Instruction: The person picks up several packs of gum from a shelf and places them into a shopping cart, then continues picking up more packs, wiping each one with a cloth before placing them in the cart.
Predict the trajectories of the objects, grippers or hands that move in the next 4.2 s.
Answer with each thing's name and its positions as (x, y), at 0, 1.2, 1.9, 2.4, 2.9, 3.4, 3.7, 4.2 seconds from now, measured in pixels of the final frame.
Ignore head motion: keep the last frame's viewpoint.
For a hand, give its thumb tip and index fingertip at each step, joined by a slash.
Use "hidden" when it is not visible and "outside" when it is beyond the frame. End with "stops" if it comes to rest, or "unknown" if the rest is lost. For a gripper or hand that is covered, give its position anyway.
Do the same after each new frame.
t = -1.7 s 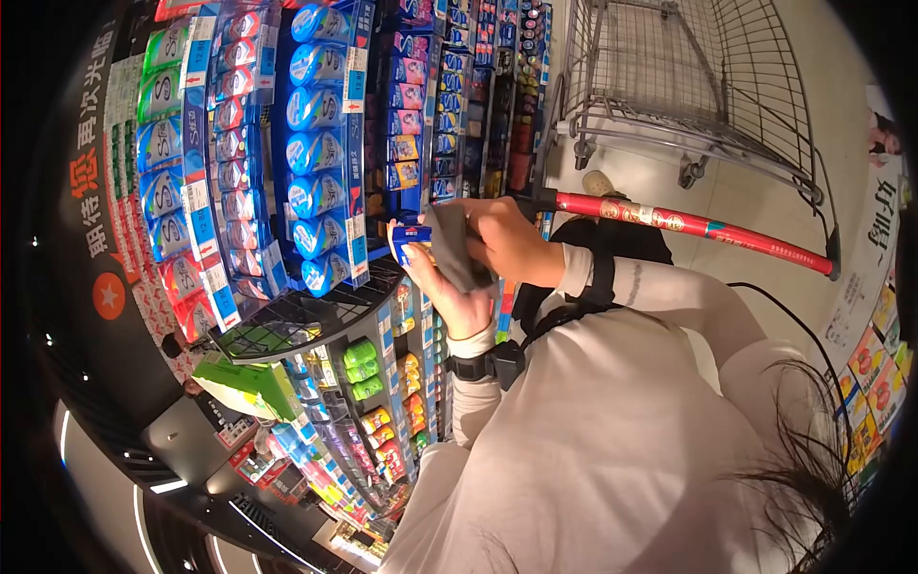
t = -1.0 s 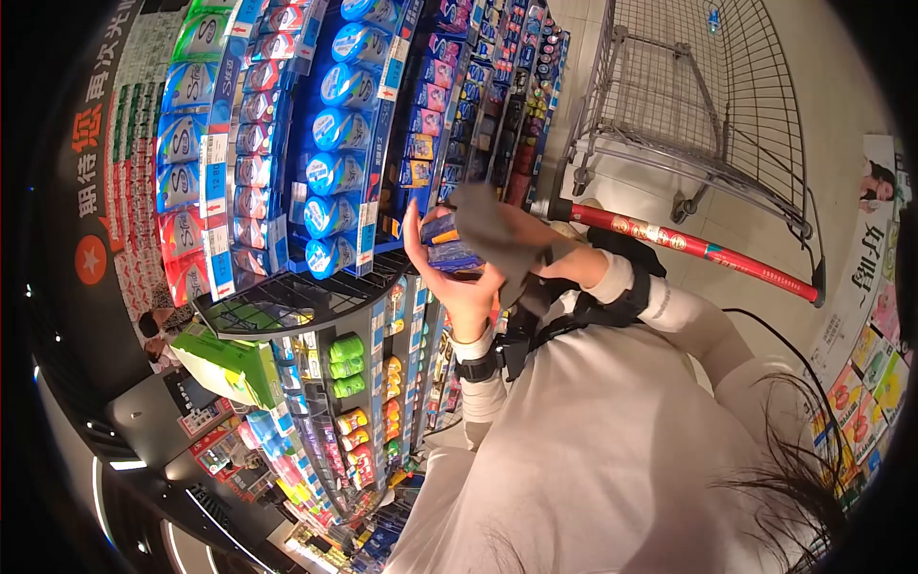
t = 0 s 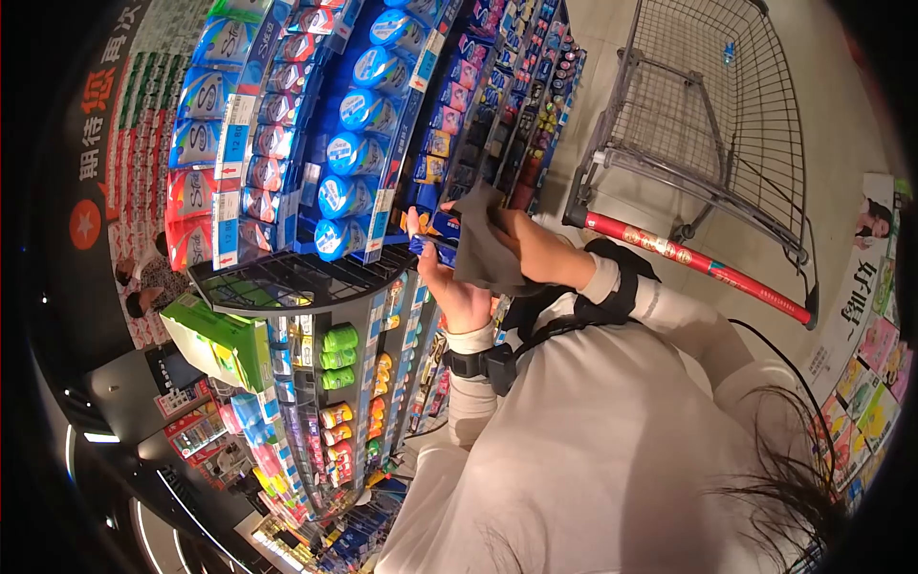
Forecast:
dark gray cloth: (485, 247) (542, 192) (471, 227) (499, 244) (510, 237) (577, 208) stops
blue and yellow gum packs: (438, 238) (481, 214) (470, 219) (465, 222) (442, 220) (417, 223) (420, 226) hidden
left hand: (422, 246)/(417, 209) (499, 248)/(397, 183) (454, 233)/(464, 207) (436, 232)/(448, 196) (432, 217)/(421, 215) (413, 198)/(391, 185) (419, 201)/(393, 186) (421, 181)/(395, 172)
right hand: (477, 245)/(463, 227) (527, 190)/(489, 197) (484, 227)/(452, 205) (506, 270)/(489, 206) (531, 247)/(497, 209) (581, 215)/(568, 178) (585, 212)/(576, 179) (589, 209)/(576, 176)

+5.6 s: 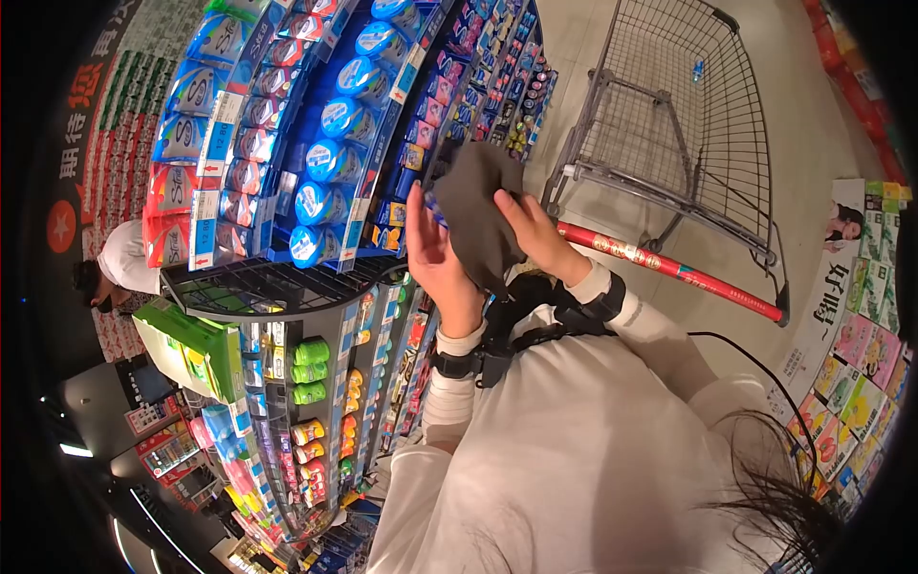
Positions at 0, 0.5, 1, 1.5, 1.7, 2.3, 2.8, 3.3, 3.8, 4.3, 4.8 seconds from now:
dark gray cloth: (478, 208) (486, 199) (587, 430) (583, 435) (462, 217) (445, 201) (466, 226) (487, 247) (522, 227) stops
blue and yellow gum packs: (435, 208) (430, 207) (423, 228) (431, 223) (416, 232) (438, 230) (430, 198) (444, 218) (385, 207) hidden hidden
left hand: (459, 222)/(417, 189) (415, 218)/(431, 185) (389, 226)/(406, 187) (380, 224)/(403, 181) (419, 237)/(419, 201) (412, 214)/(433, 183) (404, 213)/(440, 176) (419, 227)/(449, 206) (394, 184)/(381, 186) (401, 188)/(376, 180) (395, 195)/(376, 174)
right hand: (498, 188)/(478, 194) (507, 183)/(519, 212) (597, 260)/(543, 225) (527, 279)/(497, 212) (475, 250)/(440, 187) (453, 228)/(422, 189) (457, 233)/(434, 189) (491, 258)/(457, 251) (530, 224)/(511, 204) stops

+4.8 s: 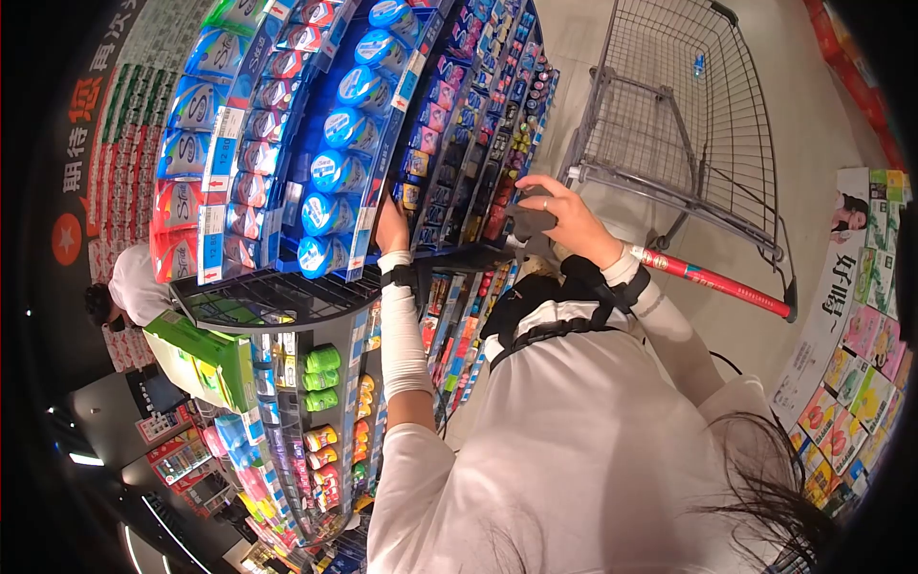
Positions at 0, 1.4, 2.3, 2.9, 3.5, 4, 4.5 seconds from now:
dark gray cloth: (532, 225) (495, 187) (493, 209) (531, 196) (541, 204) stops
blue and yellow gum packs: hidden (497, 229) (453, 212) (413, 176) (413, 180) hidden hidden
blue and yellow gum packs: hidden hidden hidden hidden (420, 162) (420, 162) (417, 139)
left hand: (402, 202)/(381, 181) (511, 243)/(490, 231) (468, 214)/(455, 199) (418, 176)/(404, 178) (413, 165)/(393, 157) (418, 148)/(391, 134) (423, 142)/(394, 134)
right hand: (543, 224)/(522, 208) (494, 196)/(497, 183) (483, 200)/(469, 194) (531, 205)/(531, 175) (534, 206)/(536, 177) stops

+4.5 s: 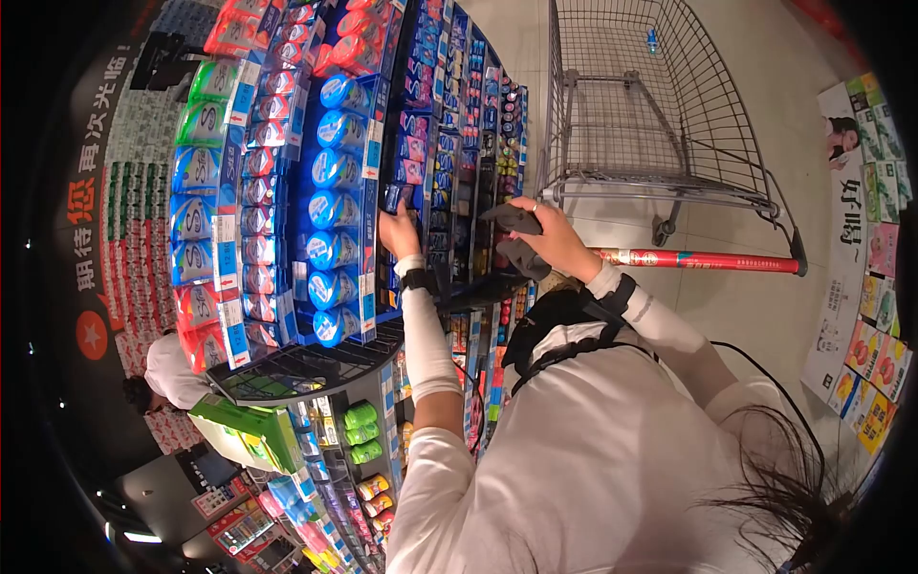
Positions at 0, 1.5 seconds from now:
dark gray cloth: (518, 237) (459, 246)
blue and yellow gum packs: (397, 198) (465, 277)
left hand: (403, 200)/(376, 198) (467, 281)/(399, 263)
right hand: (514, 232)/(510, 208) (424, 223)/(422, 238)

